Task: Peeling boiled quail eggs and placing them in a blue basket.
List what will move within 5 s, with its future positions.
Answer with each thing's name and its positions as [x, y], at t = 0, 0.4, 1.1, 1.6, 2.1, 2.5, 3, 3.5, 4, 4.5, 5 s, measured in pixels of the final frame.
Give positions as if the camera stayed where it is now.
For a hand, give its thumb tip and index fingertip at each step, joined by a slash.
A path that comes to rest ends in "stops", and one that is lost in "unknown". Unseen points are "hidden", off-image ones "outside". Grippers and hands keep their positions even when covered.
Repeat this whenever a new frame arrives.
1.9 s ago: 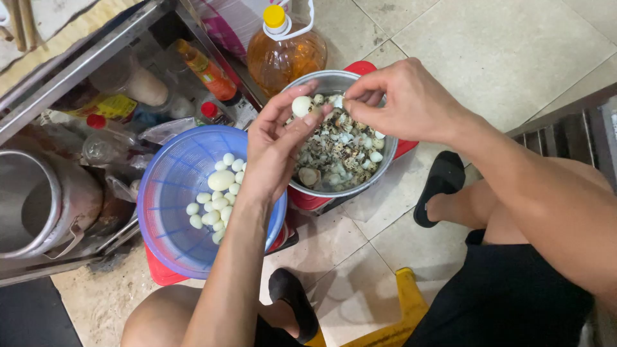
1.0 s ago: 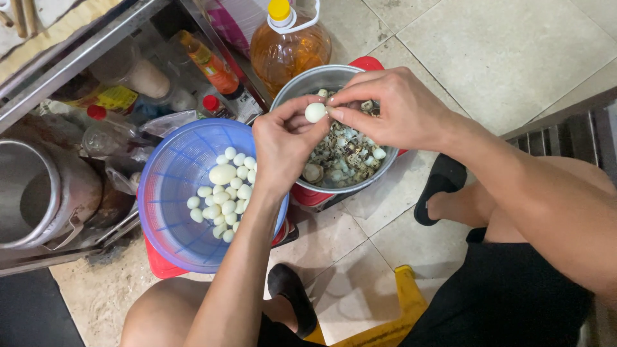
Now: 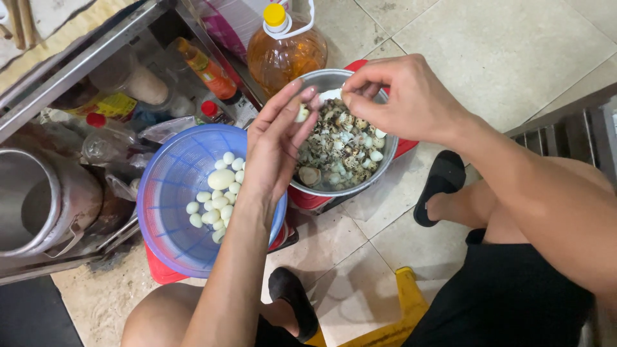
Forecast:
small quail egg: [301, 113] [301, 109] [305, 112] [275, 137] [251, 157] [235, 170] hidden hidden hidden hidden hidden
small quail egg: hidden hidden hidden hidden hidden hidden [331, 108] [331, 101] [327, 108] [322, 117] [313, 117]
left hand: [291, 103]/[299, 82] [306, 112]/[308, 82] [294, 104]/[294, 69] [329, 178]/[336, 164] [333, 134]/[329, 129] [244, 171]/[235, 159] [312, 108]/[333, 114] [317, 96]/[332, 97] [311, 94]/[328, 106] [310, 97]/[327, 108] [303, 93]/[314, 119]
right hand: [350, 99]/[348, 92] [333, 122]/[331, 104] [335, 115]/[322, 99] [361, 161]/[363, 161] [371, 109]/[361, 106] [374, 114]/[372, 110] [333, 118]/[334, 101] [334, 107]/[330, 94] [336, 98]/[332, 94] [330, 110]/[328, 102] [334, 116]/[324, 105]

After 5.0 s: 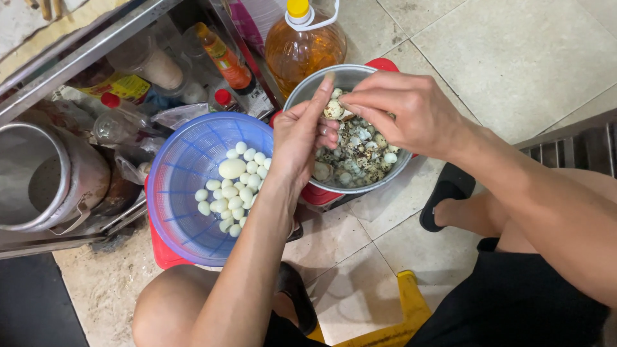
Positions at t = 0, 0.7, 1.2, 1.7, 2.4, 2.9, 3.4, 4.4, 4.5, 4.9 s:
small quail egg: [334, 109] [340, 110] [343, 112] [346, 111] [344, 107] [345, 108] [347, 115] [340, 114] [340, 116] [328, 107]
left hand: [325, 85]/[333, 112] [332, 93]/[341, 104] [336, 99]/[339, 106] [333, 106]/[342, 97] [332, 108]/[336, 97] [331, 111]/[336, 97] [336, 120]/[341, 95] [329, 113]/[335, 99] [329, 114]/[336, 101] [335, 115]/[332, 93]
right hand: [356, 109]/[347, 97] [369, 98]/[364, 91] [364, 109]/[358, 103] [370, 99]/[365, 93] [366, 106]/[360, 97] [365, 112]/[357, 99] [372, 101]/[367, 95] [366, 108]/[361, 102] [368, 105]/[363, 99] [368, 112]/[360, 101]

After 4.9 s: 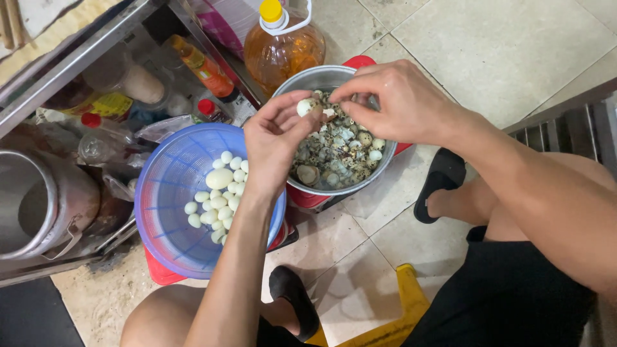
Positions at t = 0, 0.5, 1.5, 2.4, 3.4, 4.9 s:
left hand: [314, 115]/[310, 93] [325, 119]/[317, 101] [329, 123]/[322, 105] [327, 123]/[319, 107] [317, 116]/[307, 89] [320, 115]/[310, 91]
right hand: [347, 109]/[338, 99] [333, 116]/[329, 103] [337, 119]/[332, 111] [333, 118]/[328, 111] [344, 92]/[340, 89] [343, 92]/[340, 93]

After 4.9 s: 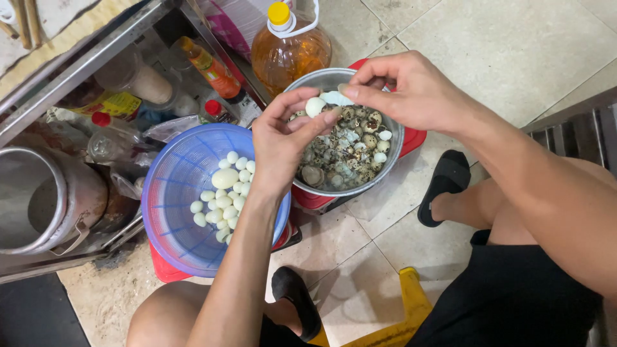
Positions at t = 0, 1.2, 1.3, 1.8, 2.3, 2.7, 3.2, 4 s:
small quail egg: [315, 107] [296, 116] [299, 118] [316, 119] [293, 110] [300, 110] [311, 111] [314, 108]
left hand: [326, 117]/[317, 93] [301, 123]/[301, 100] [310, 129]/[308, 103] [331, 124]/[325, 108] [306, 114]/[299, 94] [302, 115]/[307, 97] [308, 114]/[312, 100] [303, 114]/[308, 94]
right hand: [349, 94]/[346, 95] [379, 66]/[369, 72] [358, 114]/[352, 106] [342, 116]/[341, 110] [355, 100]/[347, 99] [382, 50]/[368, 53] [335, 117]/[331, 104] [338, 111]/[335, 104]

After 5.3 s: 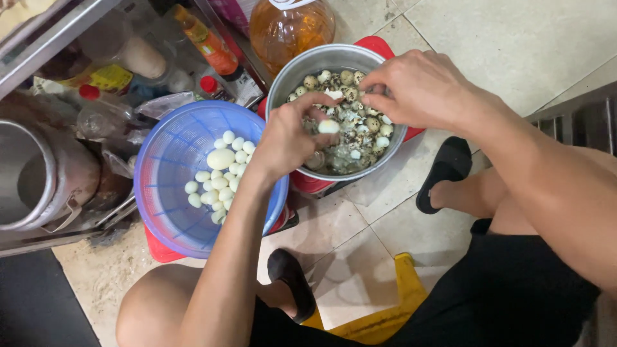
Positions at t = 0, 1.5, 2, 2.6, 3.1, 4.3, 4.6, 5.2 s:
small quail egg: [329, 126] [186, 182] stops
small quail egg: hidden [345, 88] [324, 89] [321, 94] [315, 97] [321, 95] [322, 95] [328, 95]
left hand: [335, 140]/[334, 102] [326, 88]/[338, 80] [308, 85]/[330, 82] [309, 85]/[321, 83] [302, 82]/[317, 89] [308, 90]/[316, 80] [310, 90]/[317, 82] [310, 97]/[319, 83]
right hand: [365, 101]/[364, 89] [345, 96]/[341, 77] [329, 97]/[319, 76] [329, 98]/[330, 86] [336, 96]/[325, 87] [342, 99]/[336, 87] [342, 98]/[335, 89] [353, 89]/[346, 80]

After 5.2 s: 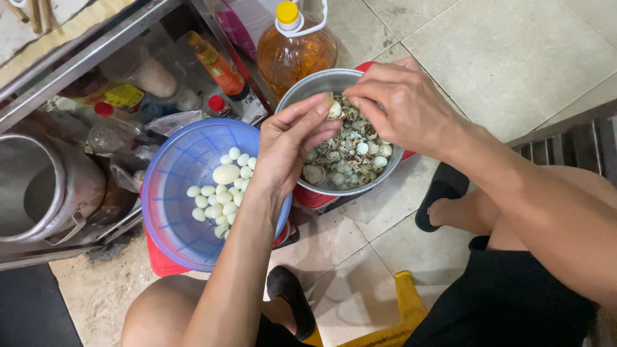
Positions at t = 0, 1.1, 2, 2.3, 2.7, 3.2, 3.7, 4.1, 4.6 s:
small quail egg: [334, 109] [334, 113] [330, 112] [326, 114] [326, 111] [328, 118] [328, 113] [318, 112] [325, 118]
left hand: [317, 111]/[325, 98] [319, 115]/[328, 96] [316, 111]/[323, 99] [312, 108]/[325, 98] [336, 121]/[330, 98] stops
right hand: [358, 103]/[351, 95] [357, 105]/[350, 97] [350, 115]/[346, 106] [355, 110]/[352, 103] [352, 115]/[345, 103] [347, 119]/[344, 112] [351, 111]/[352, 106] [351, 111]/[347, 101] [345, 120]/[342, 114]

